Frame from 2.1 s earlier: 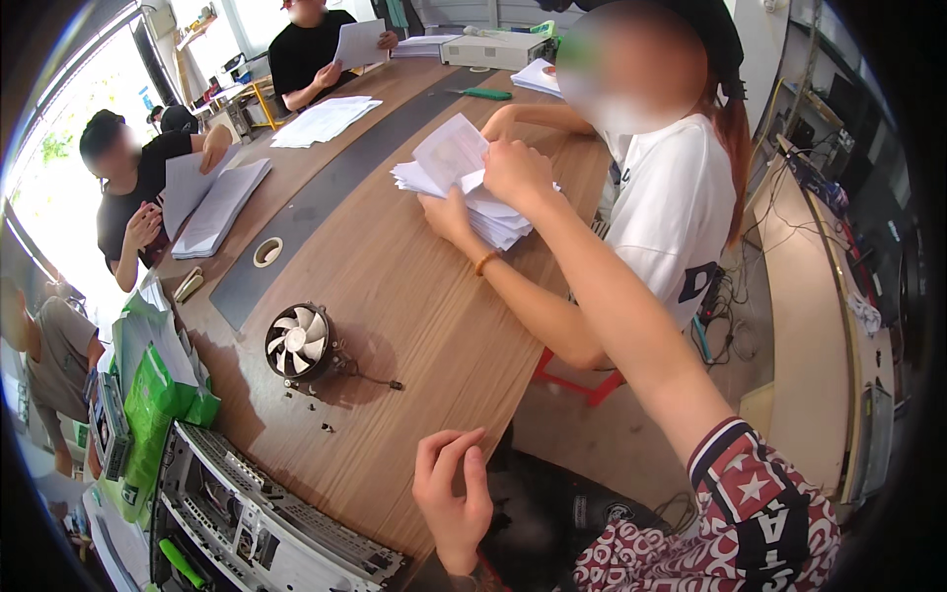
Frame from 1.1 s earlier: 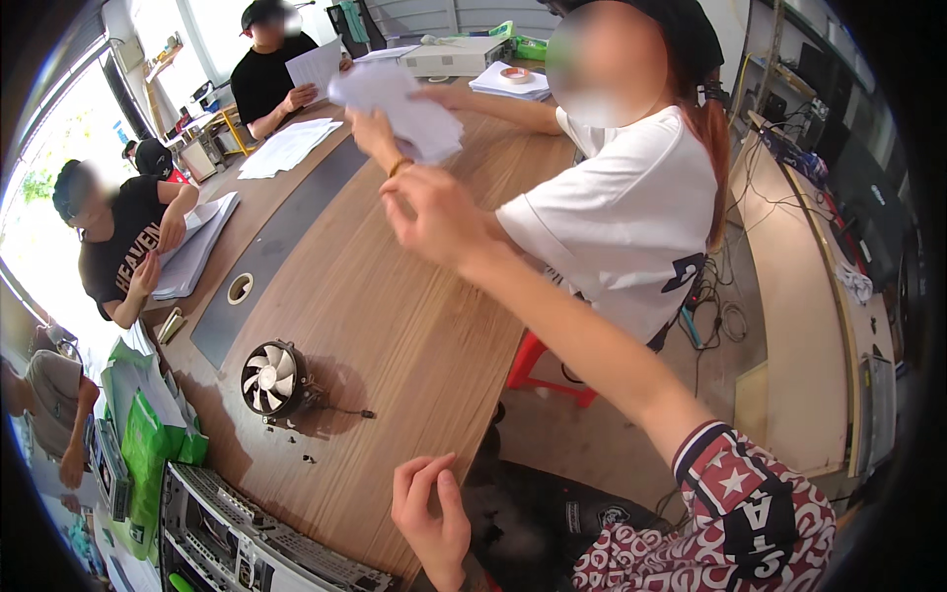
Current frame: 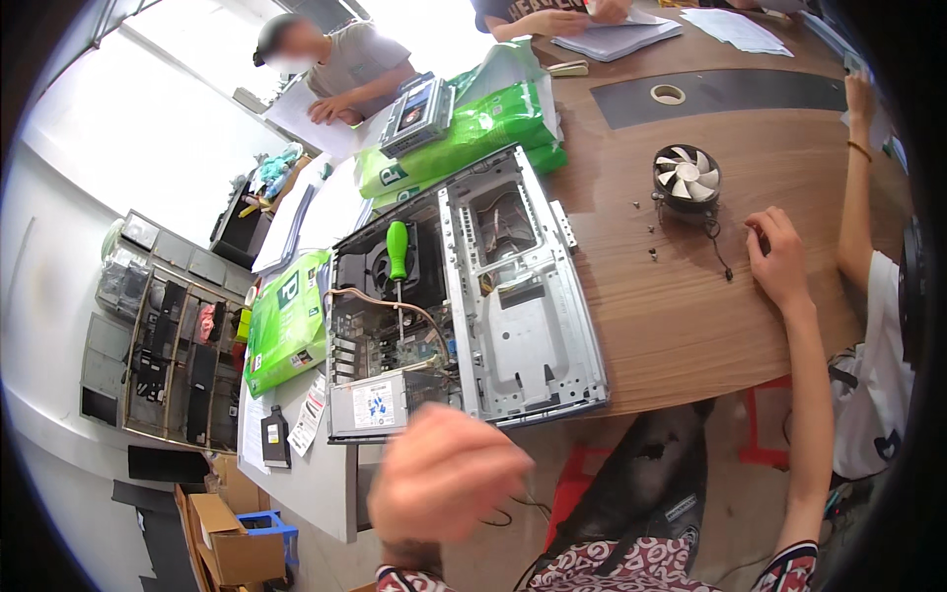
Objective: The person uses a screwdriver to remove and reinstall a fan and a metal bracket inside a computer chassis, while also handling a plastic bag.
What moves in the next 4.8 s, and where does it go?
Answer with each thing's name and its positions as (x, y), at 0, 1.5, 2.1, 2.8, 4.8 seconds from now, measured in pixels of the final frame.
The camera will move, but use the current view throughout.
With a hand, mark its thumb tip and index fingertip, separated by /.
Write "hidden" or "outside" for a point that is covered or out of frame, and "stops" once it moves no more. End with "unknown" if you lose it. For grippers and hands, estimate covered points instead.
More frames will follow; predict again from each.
green-handled screwdriver: (397, 263) (397, 263) (397, 263) (397, 263) (456, 239)
left hand: (512, 463)/(518, 447) (398, 310)/(398, 300) (401, 307)/(401, 301) (403, 298)/(401, 294) (350, 336)/(349, 346)
right hand: (758, 232)/(757, 227) (764, 229)/(762, 226) (761, 230)/(761, 227) (762, 229)/(761, 227) (401, 202)/(430, 228)

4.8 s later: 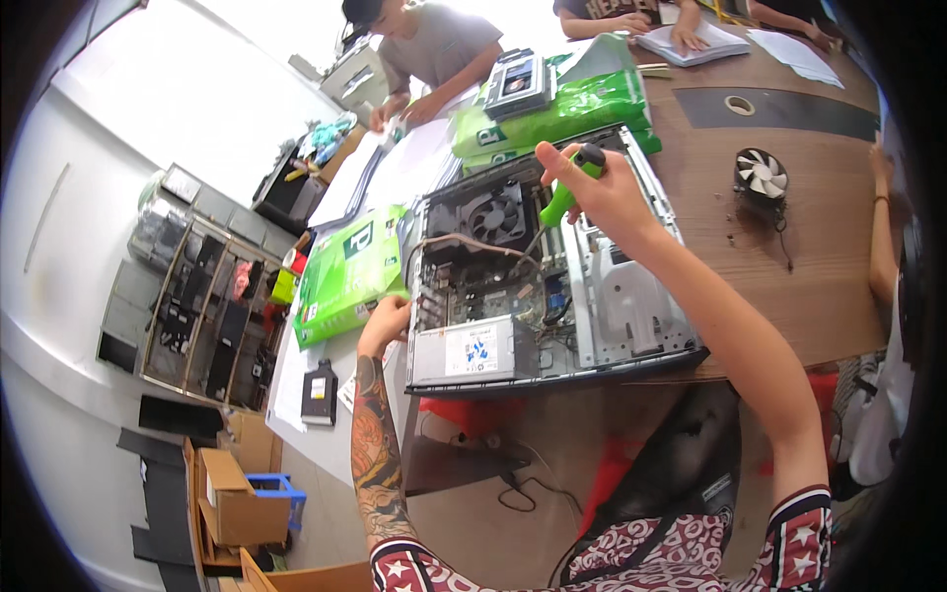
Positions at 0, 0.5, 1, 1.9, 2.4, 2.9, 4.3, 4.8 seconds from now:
green-handled screwdriver: (559, 204) (724, 171) (865, 274) (813, 274) (731, 178) (651, 122) (645, 129) (657, 100)
clear plastic bag: hidden (347, 229) (716, 256) (722, 270) (618, 201) (607, 215) (628, 193) (568, 198)
left hand: (417, 298)/(411, 310) (328, 270)/(328, 268) (671, 228)/(676, 228) (676, 304)/(704, 260) (591, 227)/(587, 194) (584, 263)/(593, 234) (795, 275)/(789, 271) (738, 268)/(722, 273)
right hand: (542, 150)/(551, 185) (761, 92)/(739, 130) unknown

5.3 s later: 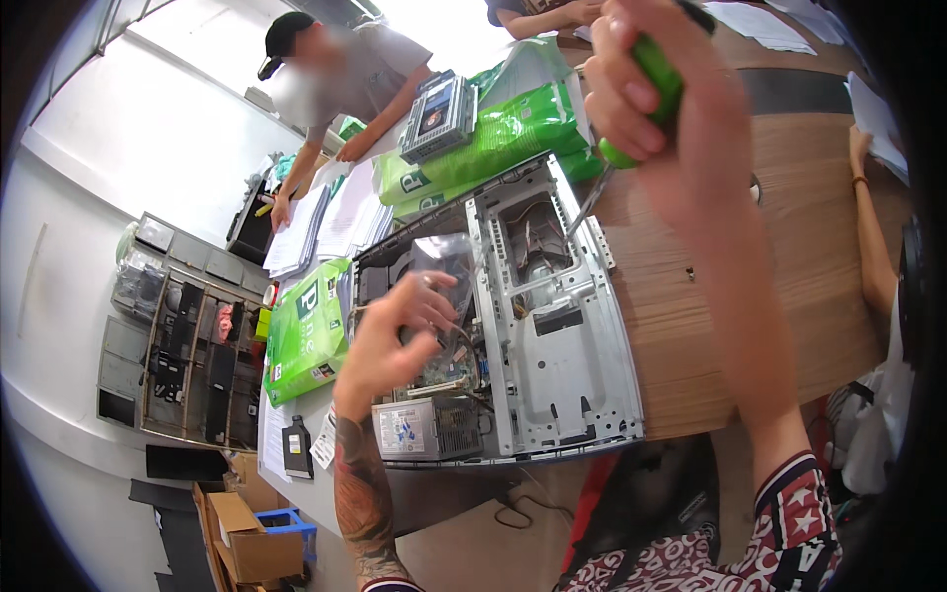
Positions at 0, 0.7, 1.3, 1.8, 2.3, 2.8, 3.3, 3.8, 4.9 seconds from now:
green-handled screwdriver: (639, 118) (494, 235) (466, 297) (493, 247) (499, 263) (507, 295) (495, 319) (501, 275) (525, 264)
clear plastic bag: (441, 278) (486, 403) (468, 408) (490, 399) (487, 404) (493, 417) (470, 419) (475, 398) (483, 406)
left hand: (436, 340)/(452, 289) (500, 391)/(485, 393) (496, 382)/(494, 358) (488, 392)/(474, 385) (489, 396)/(457, 397) (497, 401)/(484, 389) (503, 377)/(508, 343) (513, 379)/(518, 346) (514, 378)/(516, 349)
right hand: outside/(633, 38) (413, 229)/(479, 268) (391, 334)/(461, 347) (397, 291)/(472, 308) (424, 300)/(483, 311) (431, 348)/(493, 348) (436, 357)/(486, 354) (421, 322)/(482, 317) (452, 300)/(518, 309)

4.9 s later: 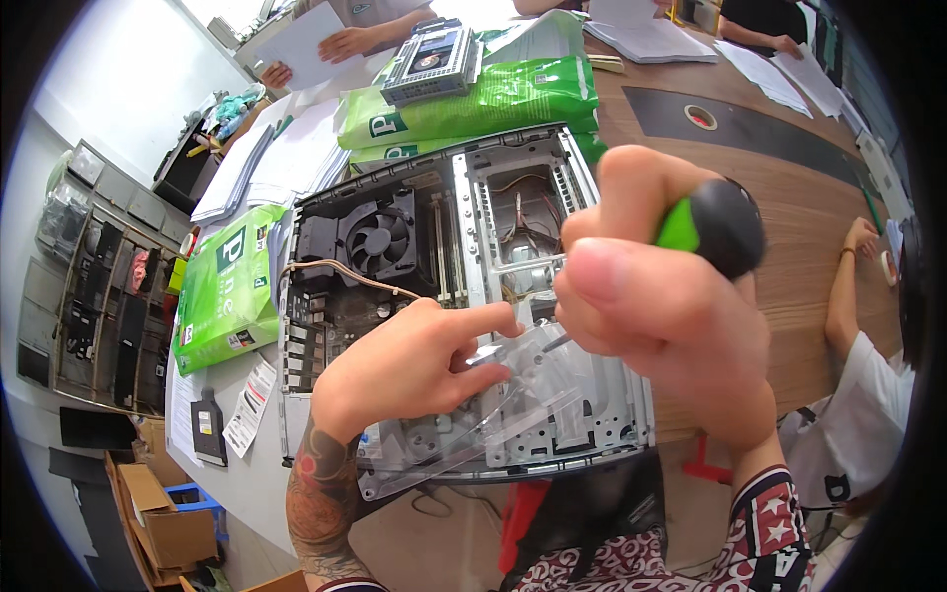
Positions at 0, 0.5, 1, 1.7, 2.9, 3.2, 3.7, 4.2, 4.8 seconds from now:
green-handled screwdriver: (684, 240) (566, 280) (630, 272) (642, 281) (601, 293) (583, 283) (650, 262) (584, 282) (609, 310)
clear plastic bag: (481, 411) (478, 416) (478, 415) (486, 415) (465, 424) (470, 421) (474, 414) (475, 410) (472, 424)
left hand: (501, 373)/(503, 338) (494, 373)/(494, 341) (502, 375)/(474, 356) (505, 376)/(490, 347) (499, 372)/(488, 344) (500, 374)/(502, 338) (497, 369)/(483, 344) (496, 367)/(483, 339) (519, 370)/(504, 352)
right hand: (555, 270)/(637, 298) (470, 306)/(521, 325) (516, 300)/(575, 331) (506, 322)/(557, 342) (494, 331)/(551, 346) (482, 304)/(532, 330) (508, 291)/(550, 323) (480, 309)/(540, 330) (486, 338)/(530, 346)

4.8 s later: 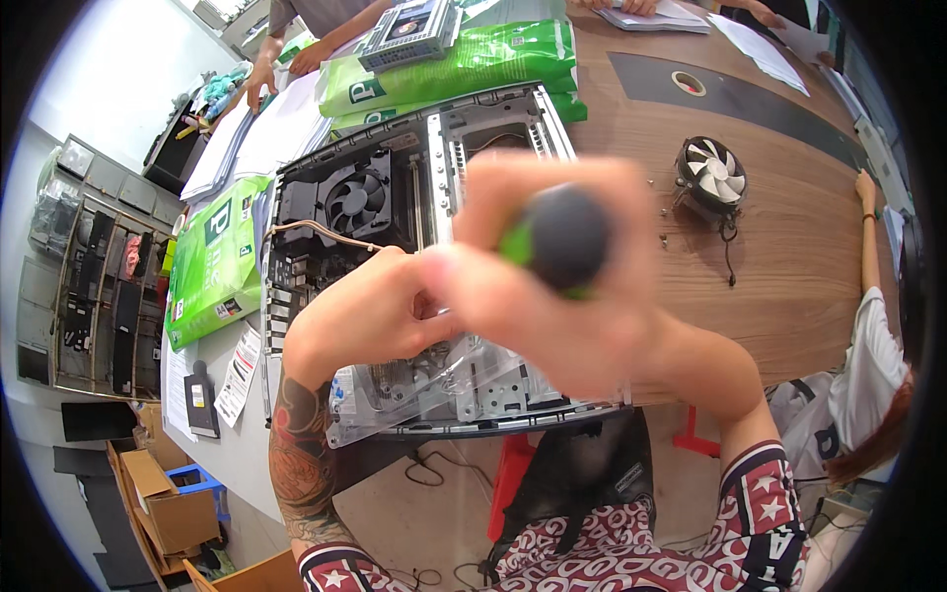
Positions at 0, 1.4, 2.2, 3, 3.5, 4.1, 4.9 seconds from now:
green-handled screwdriver: (550, 246) (570, 195) (572, 203) (484, 286) (483, 216) (499, 249) (501, 237)
clear plastic bag: (436, 377) (424, 384) (429, 379) (415, 399) (433, 358) stops
left hand: (485, 324)/(471, 307) (440, 334)/(453, 298) (443, 334)/(433, 319) (446, 336)/(452, 313) outside (626, 97)/(605, 56) (573, 112)/(613, 62)
right hand: (419, 272)/(471, 284) (445, 241)/(489, 265) (441, 219)/(504, 259) (408, 355)/(473, 334) (415, 277)/(458, 278) (406, 268)/(408, 244) (420, 267)/(416, 257)

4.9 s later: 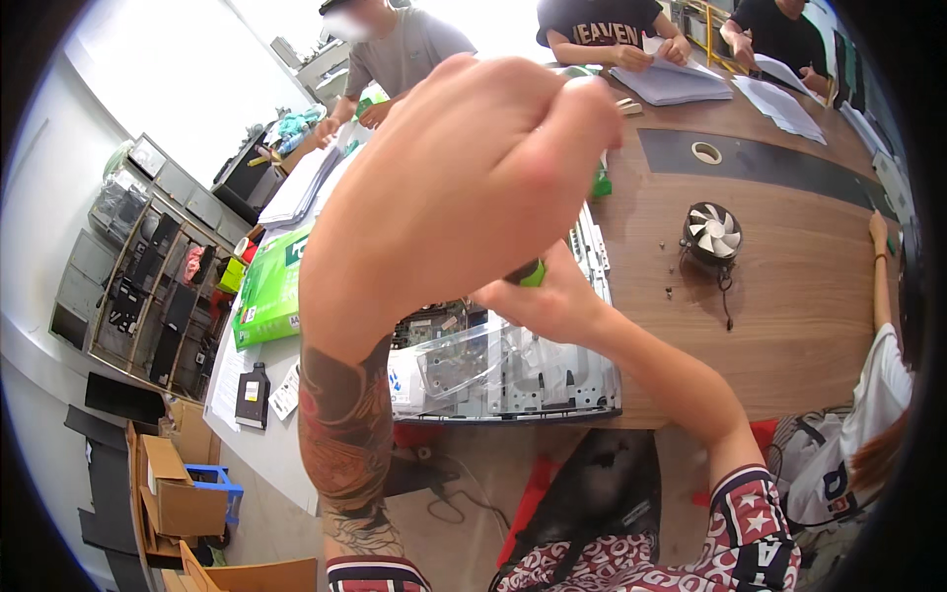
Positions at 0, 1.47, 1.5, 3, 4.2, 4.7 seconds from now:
green-handled screwdriver: (527, 274) (598, 203) (603, 191) (612, 221) (574, 252) (585, 237)
clear plastic bag: (481, 360) (519, 304) (524, 304) (498, 343) (495, 349) (491, 342)
left hand: (559, 198)/(583, 167) (512, 282)/(546, 254) (511, 284)/(546, 255) (511, 325)/(524, 306) (511, 319)/(513, 306) (509, 314)/(508, 304)
right hand: (474, 288)/(472, 283) (543, 185)/(564, 209) (544, 180)/(561, 204) (558, 225)/(602, 245) (511, 271)/(556, 282) (532, 251)/(570, 266)

